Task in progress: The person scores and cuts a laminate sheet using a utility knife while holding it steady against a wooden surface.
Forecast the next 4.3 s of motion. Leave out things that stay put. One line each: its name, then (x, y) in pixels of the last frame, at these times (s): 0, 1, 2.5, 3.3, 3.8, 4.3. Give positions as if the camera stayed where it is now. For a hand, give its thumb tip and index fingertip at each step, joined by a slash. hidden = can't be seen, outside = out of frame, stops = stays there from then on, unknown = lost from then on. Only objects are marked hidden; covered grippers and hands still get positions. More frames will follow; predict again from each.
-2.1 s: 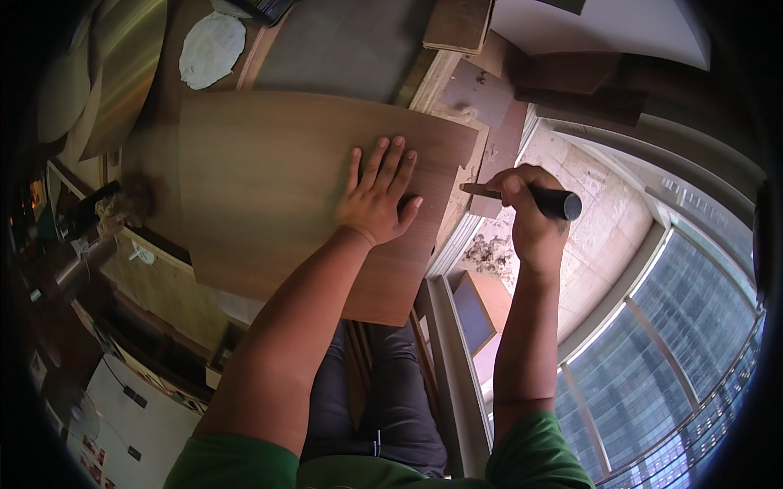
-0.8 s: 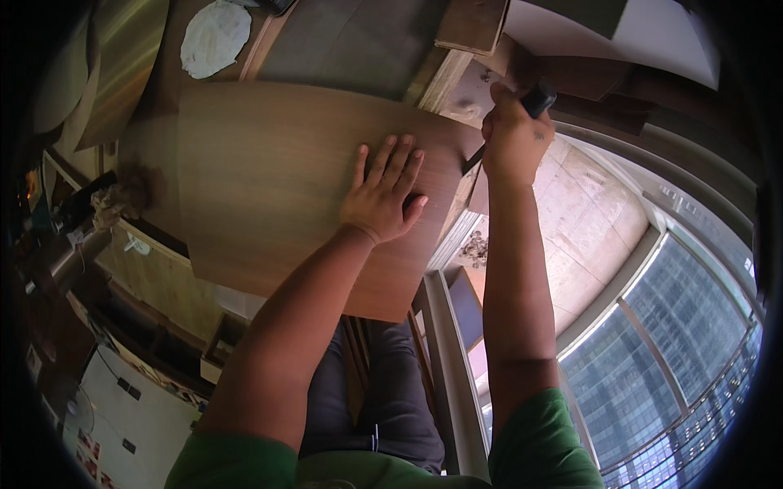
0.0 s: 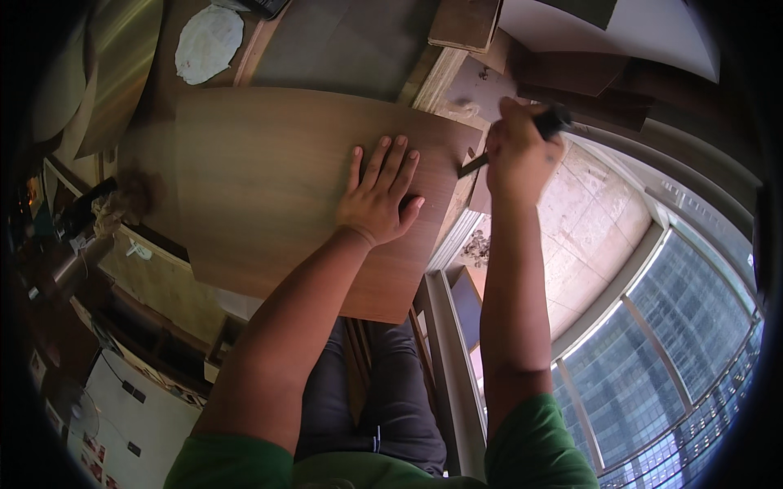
black-handled long metal file: (514, 143) (516, 129) (514, 107) (498, 171) (488, 145) (527, 179)
right hand: (505, 99)/(511, 117) (513, 85)/(510, 91) (504, 70)/(504, 79) (487, 144)/(483, 126) (477, 121)/(476, 98) (523, 158)/(524, 155)

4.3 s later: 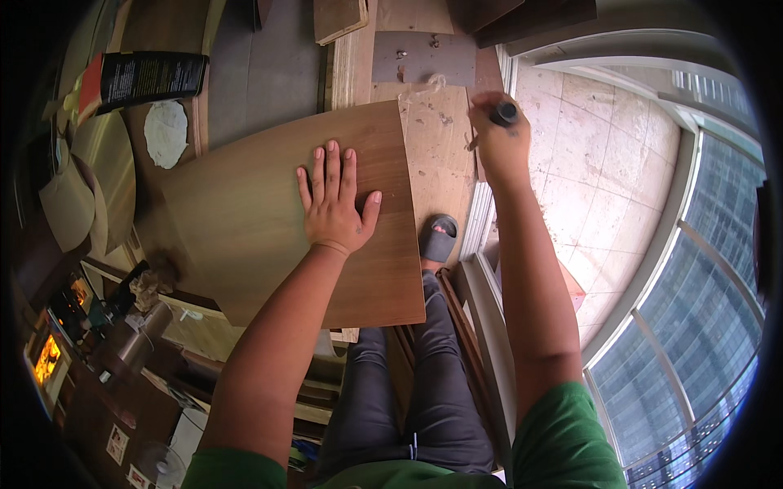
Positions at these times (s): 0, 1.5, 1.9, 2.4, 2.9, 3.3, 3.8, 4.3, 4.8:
black-handled long metal file: (492, 126) (425, 164) (426, 174) (423, 164) (429, 183) (429, 203) (435, 214) (426, 238) (433, 262)
right hand: (475, 106)/(476, 103) (419, 180)/(425, 156) (419, 181)/(424, 163) (416, 169)/(423, 152) (414, 166)/(418, 155) (416, 186)/(422, 174) (422, 212)/(430, 193) (418, 229)/(427, 203) (424, 257)/(433, 233)

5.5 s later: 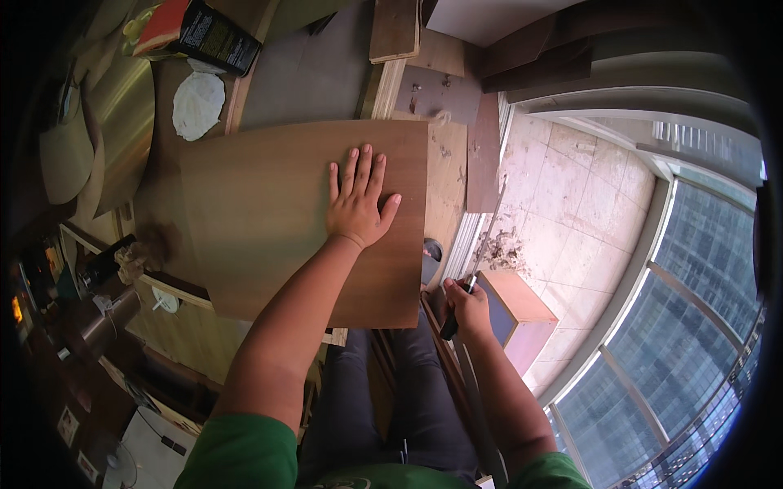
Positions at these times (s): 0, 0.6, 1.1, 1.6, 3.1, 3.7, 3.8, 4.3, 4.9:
wood-grain laminated panel: (306, 220) (314, 221) (326, 209) (339, 217) (248, 297) (322, 252) (338, 243) (335, 223) (321, 221)
black-handled long metal file: (472, 279) (487, 222) (465, 217) (465, 216) (445, 247) (464, 324) (467, 323) (460, 269) (440, 265)
left hand: (394, 196)/(380, 154) (258, 311)/(233, 307) (222, 293)/(222, 290) (319, 342)/(331, 339) (213, 433)/(212, 395) (215, 305)/(226, 269) (226, 277)/(236, 247) (244, 236)/(245, 229) (220, 213)/(222, 225)
right hand: (448, 278)/(452, 287) (459, 219)/(457, 218) (445, 205)/(436, 206) (445, 206)/(437, 212) (427, 242)/(427, 232) (447, 314)/(434, 307) (450, 313)/(437, 306) (436, 263)/(432, 258) (414, 261)/(415, 257)

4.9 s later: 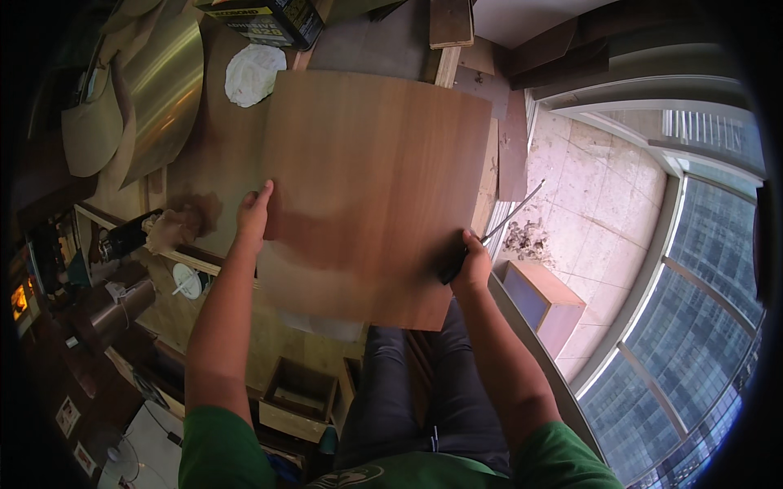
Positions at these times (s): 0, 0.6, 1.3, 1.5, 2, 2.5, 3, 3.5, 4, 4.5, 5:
wood-grain laminated panel: (369, 198) (379, 197) (381, 196) (384, 189) (380, 192) (362, 195) (354, 191) (356, 189) hidden hidden hidden
black-handled long metal file: (487, 238) (436, 310) (469, 350) (535, 290) (528, 191) (508, 225) (485, 243) (503, 274) (470, 259) (471, 258) (474, 266)
left hand: (269, 182)/(268, 197) (334, 108)/(304, 113) (348, 99)/(329, 93) (278, 176)/(270, 168) (283, 251)/(276, 247) (249, 229)/(246, 226) (247, 207)/(236, 202) (407, 197)/(388, 162) unknown
right hand: (464, 234)/(463, 231) (417, 308)/(418, 303) (443, 352)/(444, 338) (512, 288)/(510, 280) (510, 188)/(508, 191) (488, 222)/(480, 221) (467, 242)/(463, 236) (488, 288)/(490, 292) (465, 273)/(456, 291) (467, 271)/(458, 289) (472, 270)/(464, 292)

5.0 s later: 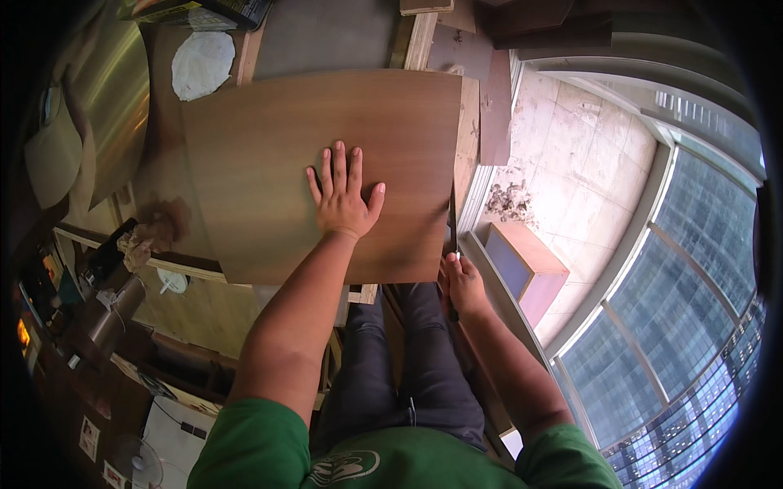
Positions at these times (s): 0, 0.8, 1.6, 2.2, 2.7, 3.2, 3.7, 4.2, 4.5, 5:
black-handled long metal file: (454, 248) (458, 234) (450, 234) (463, 230) (449, 241) (454, 250) (449, 255) (462, 259) (447, 282) (447, 284)
right hand: (452, 253)/(445, 273) (454, 245)/(447, 267) (443, 236)/(442, 255) (456, 238)/(453, 254) (444, 239)/(438, 258) (449, 235)/(443, 259) (449, 258)/(440, 279) (455, 269)/(450, 282) (442, 295)/(440, 312) (441, 290)/(440, 310)

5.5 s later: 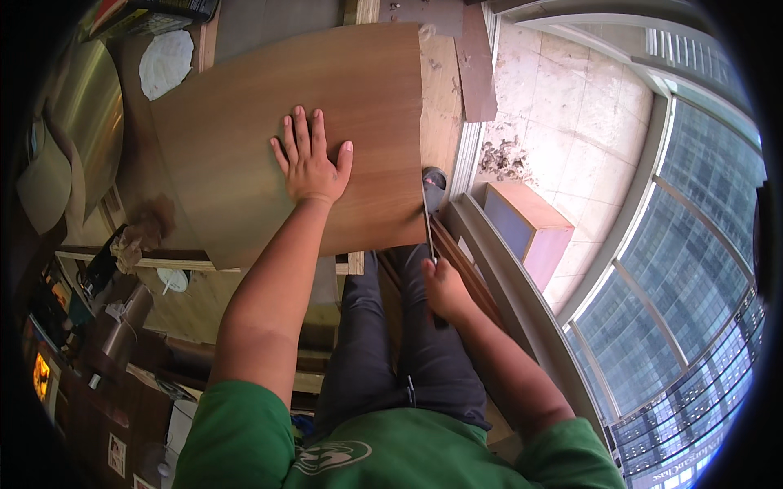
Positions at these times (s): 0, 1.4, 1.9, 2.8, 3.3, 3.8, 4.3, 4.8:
black-handled long metal file: (432, 252) (428, 259) (426, 272) (438, 225) (466, 214) (451, 198) (492, 207) (526, 201)
right hand: (425, 259)/(429, 277) (419, 257)/(424, 271) (418, 260)/(424, 271) (417, 239)/(420, 229) (443, 227)/(449, 223) (435, 223)/(444, 206) (507, 223)/(494, 203) (530, 205)/(530, 193)

